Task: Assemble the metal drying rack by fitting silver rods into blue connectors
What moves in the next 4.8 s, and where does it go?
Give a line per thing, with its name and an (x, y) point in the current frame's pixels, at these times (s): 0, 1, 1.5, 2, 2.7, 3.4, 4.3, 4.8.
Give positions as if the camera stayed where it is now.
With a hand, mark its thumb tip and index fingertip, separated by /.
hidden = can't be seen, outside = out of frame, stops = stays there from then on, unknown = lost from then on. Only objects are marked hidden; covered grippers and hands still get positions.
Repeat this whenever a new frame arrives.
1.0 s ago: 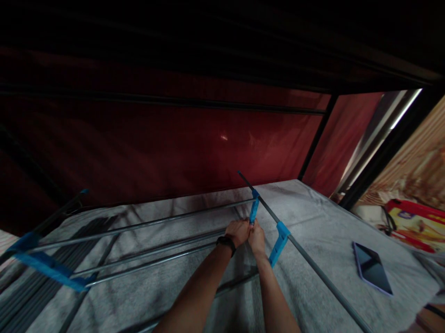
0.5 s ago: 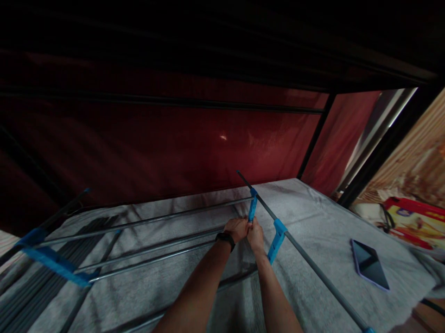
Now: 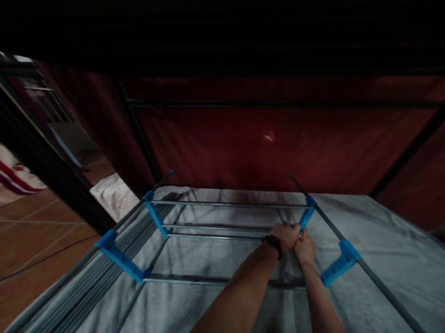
drying rack frame with blue connectors: (233, 236) (223, 231) (219, 226) (225, 226) (224, 230) (226, 230) (234, 245) (223, 245)
silver metal rod: (233, 237) (224, 236) (222, 236) (222, 237) (220, 244) stops
silver metal rod: (229, 228) (229, 228) (229, 228) (226, 215) (225, 224) (223, 222) (217, 231) (217, 231)
left hand: (303, 237)/(297, 233) (301, 234)/(297, 234) (300, 233)/(296, 230) (291, 235)/(291, 236) (294, 234)/(295, 235) (294, 236)/(296, 235) (164, 272)/(170, 265) (139, 279)/(136, 276)
right hand: (298, 238)/(294, 230) (298, 235)/(295, 225) (298, 235)/(295, 225) (296, 232)/(293, 225) (296, 238)/(294, 227) (295, 238)/(294, 228) (295, 238)/(297, 234) (270, 269)/(264, 253)

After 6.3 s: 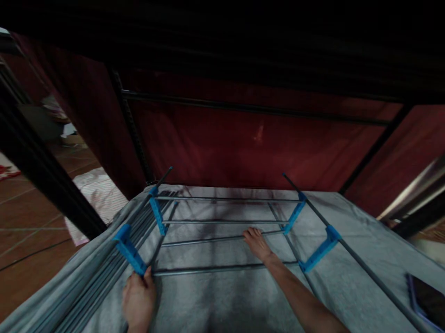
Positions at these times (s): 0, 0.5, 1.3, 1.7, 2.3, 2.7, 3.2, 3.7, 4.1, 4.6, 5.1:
silver metal rod: (224, 238) (215, 239) (227, 247) (228, 249) (227, 250) (227, 250) (227, 250) (231, 250) (228, 242) (229, 230) (223, 228)
left hand: (151, 268)/(149, 276) (154, 266)/(151, 275) (153, 266)/(151, 274) (154, 265)/(151, 275) (155, 265)/(150, 275) (153, 268)/(151, 274) (153, 269)/(154, 274) (155, 266)/(152, 275) (155, 264)/(152, 272) (155, 267)/(148, 264) (186, 258)/(186, 243)
right hand: (246, 240)/(243, 240) (238, 244)/(235, 244) (246, 246)/(240, 247) (240, 247)/(236, 250) (233, 225)/(228, 217) (223, 225)/(219, 226) (223, 224)/(218, 224) (235, 253)/(232, 251) (235, 245)/(229, 245) (241, 229)/(236, 229) (237, 227)/(232, 227)

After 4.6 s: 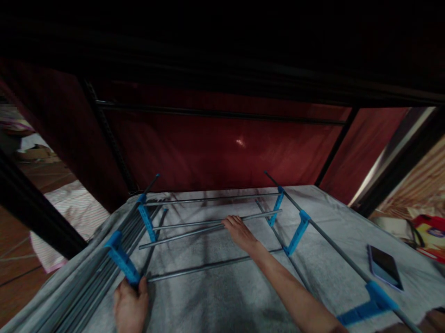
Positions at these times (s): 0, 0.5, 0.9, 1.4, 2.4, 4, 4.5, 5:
silver metal rod: (214, 228) (208, 227) (208, 224) (209, 223) (210, 219) (213, 212) (211, 213) (205, 211)
left hand: (144, 277)/(136, 276) (175, 262)/(174, 248) (185, 236)/(195, 225) (184, 235)/(195, 226) (186, 231)/(197, 223) (191, 219)/(200, 214) (196, 218)/(202, 212) (196, 221)/(204, 209)
right hand: (228, 228)/(223, 229) (224, 226)/(219, 227) (224, 224)/(219, 224) (268, 220)/(265, 216) (278, 208)/(276, 201) (274, 211)/(277, 206) (186, 217)/(175, 214) (155, 227)/(151, 221)

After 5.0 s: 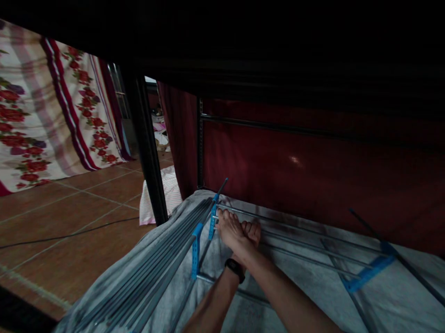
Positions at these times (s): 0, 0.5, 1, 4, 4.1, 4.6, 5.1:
silver metal rod: (284, 238) (285, 240) (285, 239) (284, 235) (284, 235) (284, 235) (276, 232)
left hand: (253, 236)/(263, 225) (221, 247)/(223, 235) (217, 219)/(218, 214) stops

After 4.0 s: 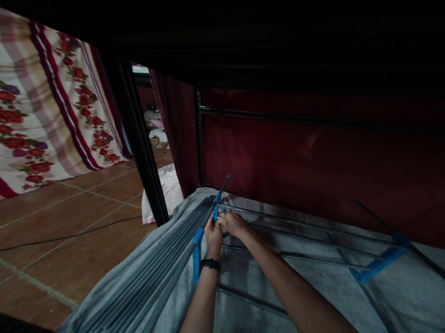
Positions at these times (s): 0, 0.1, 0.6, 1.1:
silver metal rod: (292, 235) (293, 235) (293, 235) (283, 231)

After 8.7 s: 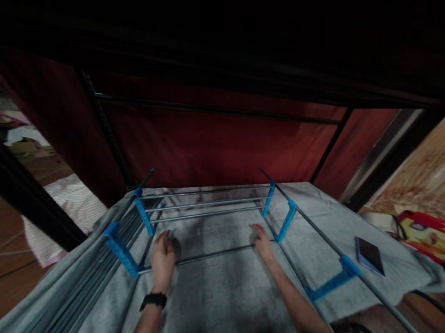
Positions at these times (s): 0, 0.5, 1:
silver metal rod: (212, 254) (220, 256) (221, 260)
left hand: (170, 243)/(169, 232) (192, 267)/(201, 259) (193, 270)/(204, 261)

